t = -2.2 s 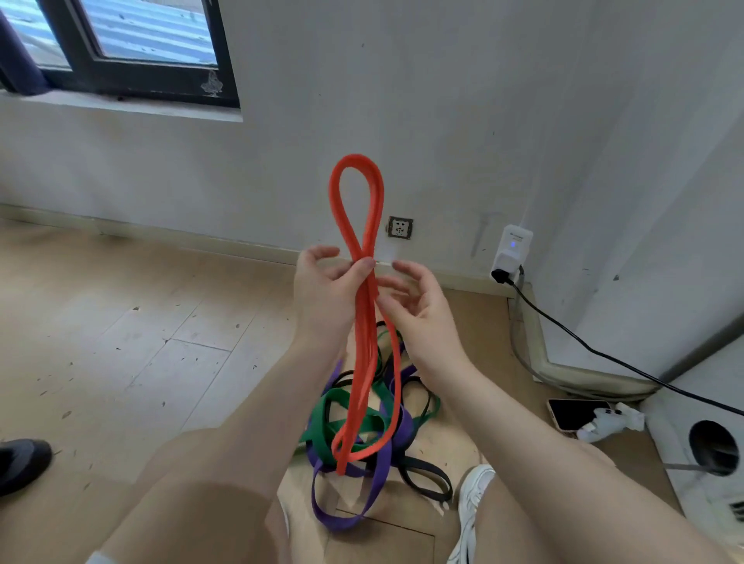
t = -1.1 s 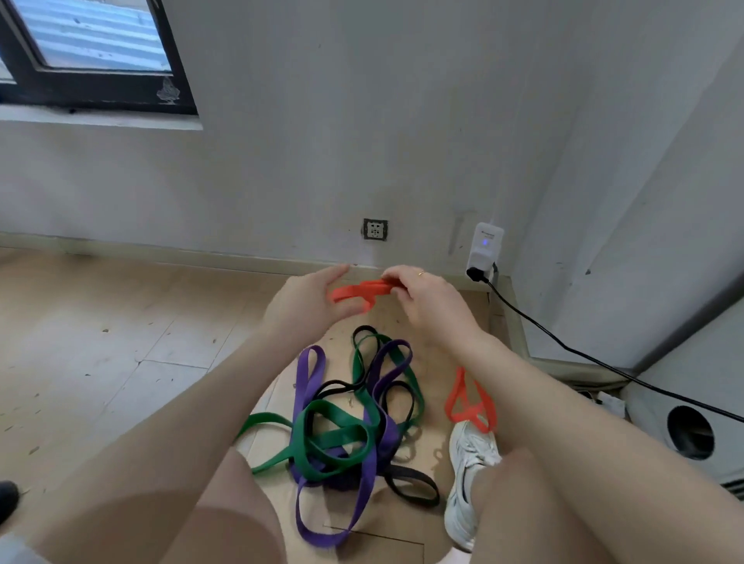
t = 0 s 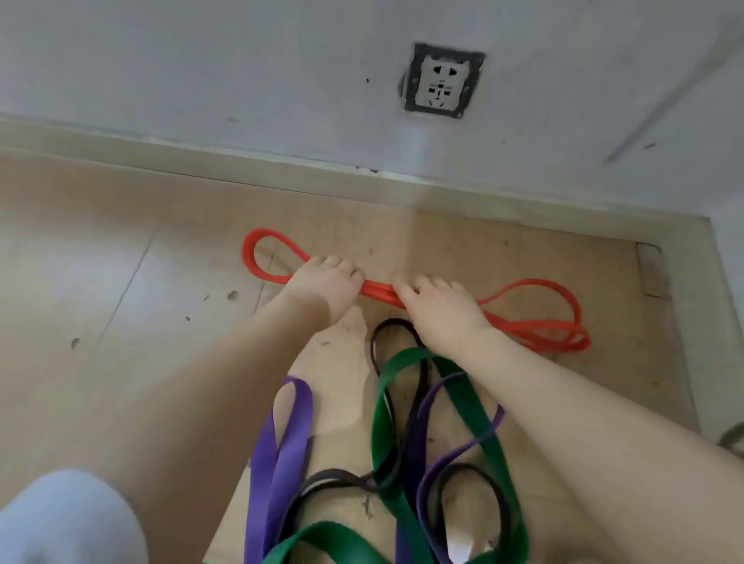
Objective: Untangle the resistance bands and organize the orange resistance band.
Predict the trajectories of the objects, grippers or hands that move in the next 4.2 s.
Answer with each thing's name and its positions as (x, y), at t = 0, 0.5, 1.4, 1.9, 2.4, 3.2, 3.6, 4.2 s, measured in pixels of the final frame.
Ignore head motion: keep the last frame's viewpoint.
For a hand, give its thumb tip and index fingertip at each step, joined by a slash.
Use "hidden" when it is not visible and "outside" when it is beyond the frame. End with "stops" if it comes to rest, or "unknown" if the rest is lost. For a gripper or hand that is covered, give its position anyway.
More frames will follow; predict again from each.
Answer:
orange resistance band: (386, 293) (361, 293) (397, 300) (396, 294) (394, 295) (373, 292) (380, 293) (392, 275)
left hand: (345, 279)/(361, 261) (297, 299)/(299, 269) (389, 298)/(386, 291) (388, 282)/(387, 283) (385, 286)/(382, 284) (311, 285)/(314, 279) (310, 286)/(313, 274) (309, 285)/(322, 254)
right hand: (424, 303)/(392, 263) (378, 305)/(380, 273) (553, 297)/(548, 294) (538, 320)/(545, 302) (546, 336)/(552, 326) (447, 330)/(452, 273) (448, 332)/(450, 282) (482, 294)/(470, 284)

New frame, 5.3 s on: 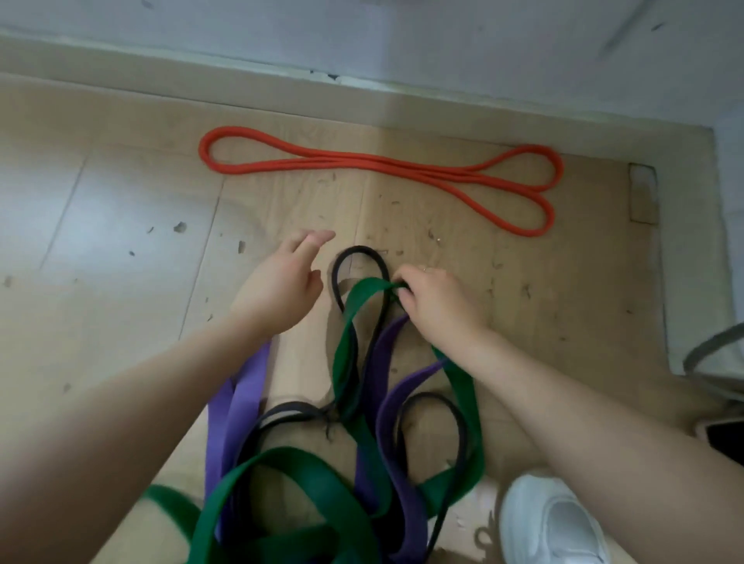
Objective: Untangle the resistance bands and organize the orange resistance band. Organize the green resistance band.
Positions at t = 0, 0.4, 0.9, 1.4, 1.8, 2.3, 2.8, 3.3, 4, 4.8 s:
green resistance band: (355, 424) outside hidden hidden hidden hidden hidden hidden hidden hidden

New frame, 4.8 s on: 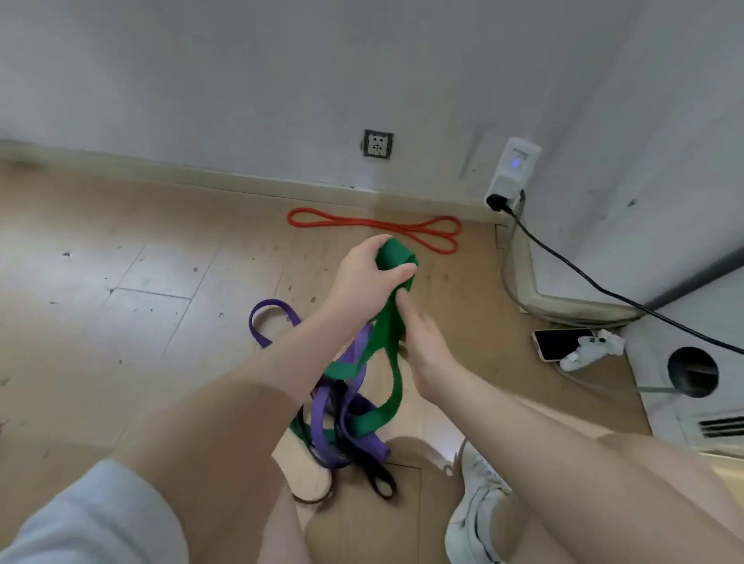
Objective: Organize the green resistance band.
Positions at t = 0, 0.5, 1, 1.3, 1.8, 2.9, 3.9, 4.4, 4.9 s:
green resistance band: (389, 320) (380, 302) (380, 312) (402, 259) (417, 275) (477, 275) (442, 319) (419, 327) (401, 321)
purple resistance band: (337, 401) (337, 401) (337, 401) (337, 401) (337, 401) (390, 348) (394, 376) (382, 388) (370, 373)
left hand: (414, 262)/(397, 239) (386, 230)/(377, 229) (366, 260)/(387, 267) (383, 275)/(397, 239) (442, 169)/(448, 161) (392, 323)/(388, 308) (401, 307)/(412, 280) (403, 291)/(389, 282) (387, 276)/(371, 258)
right hand: (390, 292)/(379, 306) (357, 324)/(371, 324) (408, 234)/(405, 229) (451, 116)/(450, 124) (395, 301)/(415, 271) (506, 247)/(499, 234) (452, 286)/(443, 263) (425, 311)/(408, 277) (411, 320)/(404, 301)

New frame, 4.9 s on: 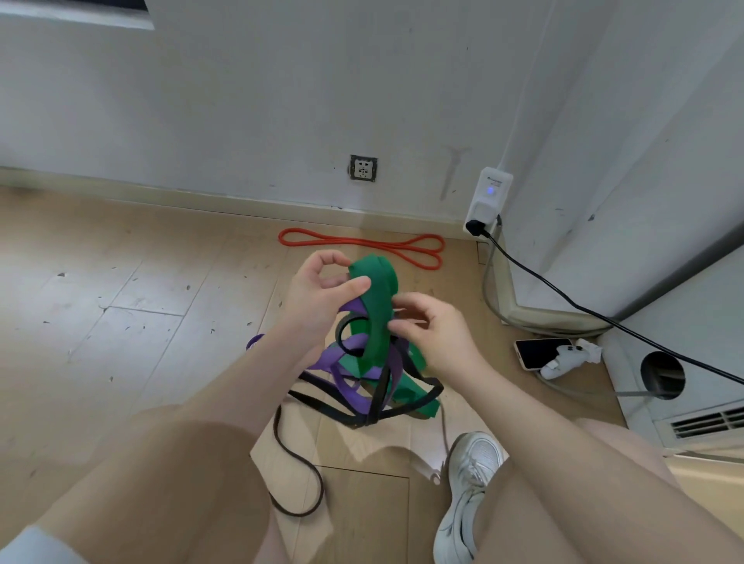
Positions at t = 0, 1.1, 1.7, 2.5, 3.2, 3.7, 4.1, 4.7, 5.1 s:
green resistance band: (378, 320) (332, 311) (332, 307) (342, 315) (405, 238) (389, 262) (400, 264) (353, 227) (356, 287)
purple resistance band: (346, 358) (393, 304) (401, 421) stops
left hand: (365, 279)/(350, 264) (285, 267)/(282, 257) (314, 259)/(323, 241) (338, 275)/(353, 255) (313, 237)/(326, 184) (394, 214)/(382, 168) (393, 168)/(392, 153) (307, 160)/(318, 153) (342, 183)/(340, 174)
right hand: (389, 321)/(382, 304) (497, 276)/(490, 261) (374, 312)/(380, 264) (349, 327)/(361, 308) (378, 224)/(380, 188) (360, 190)/(399, 153) (392, 312)/(405, 290) (450, 186)/(459, 182) (365, 325)/(356, 303)

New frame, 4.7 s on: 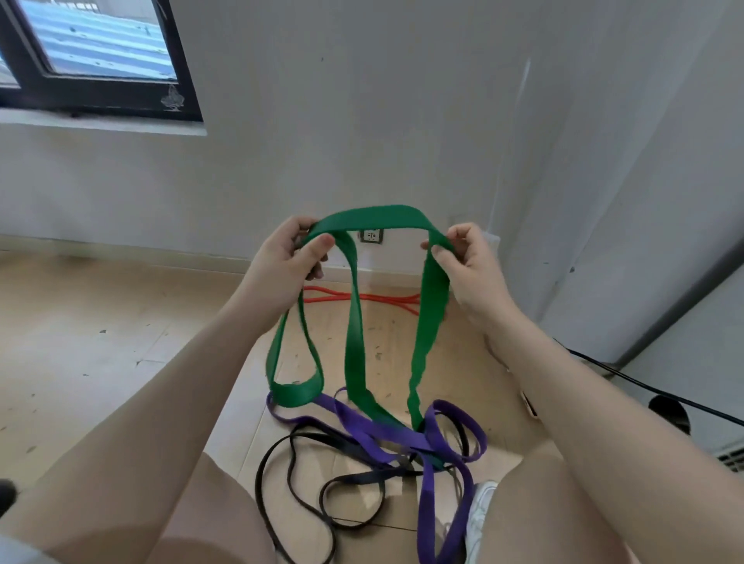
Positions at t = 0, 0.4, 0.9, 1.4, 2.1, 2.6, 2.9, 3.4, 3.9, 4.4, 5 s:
green resistance band: (360, 279) (363, 326) (376, 308) (374, 221) (416, 366) (390, 362) (382, 336) (381, 331) (388, 356) (381, 366) (378, 358)
left hand: (327, 233)/(335, 228) (352, 248)/(350, 242) (328, 230)/(333, 230) (342, 293)/(348, 255) (412, 312)/(420, 286) (397, 297)/(397, 270) (388, 258)/(389, 241) (374, 297)/(375, 281) (389, 299)/(390, 282) (389, 305)/(391, 290) (396, 306)/(382, 283)
right hand: (434, 247)/(439, 244) (372, 360)/(364, 342) (380, 328)/(383, 323) (405, 187)/(407, 166) (405, 326)/(414, 298) (406, 287)/(412, 269) (394, 344)/(404, 308) (423, 265)/(422, 244) (387, 297)/(394, 274) (394, 304)/(402, 285) (407, 325)/(399, 290)

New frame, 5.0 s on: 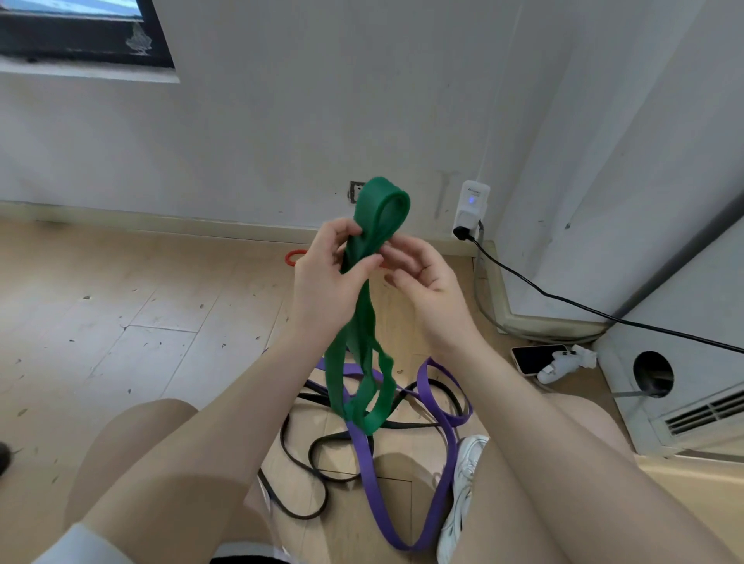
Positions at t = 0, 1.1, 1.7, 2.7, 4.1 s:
green resistance band: (363, 308) (378, 280) (324, 319) (355, 308) (350, 316)
left hand: (381, 255)/(366, 228) (334, 262)/(322, 269) (277, 307)/(270, 313) (347, 306)/(344, 311) (334, 322)/(337, 295)
right hand: (394, 275)/(385, 238) (405, 271)/(380, 262) (331, 321)/(322, 306) (417, 297)/(415, 293) (369, 314)/(386, 302)

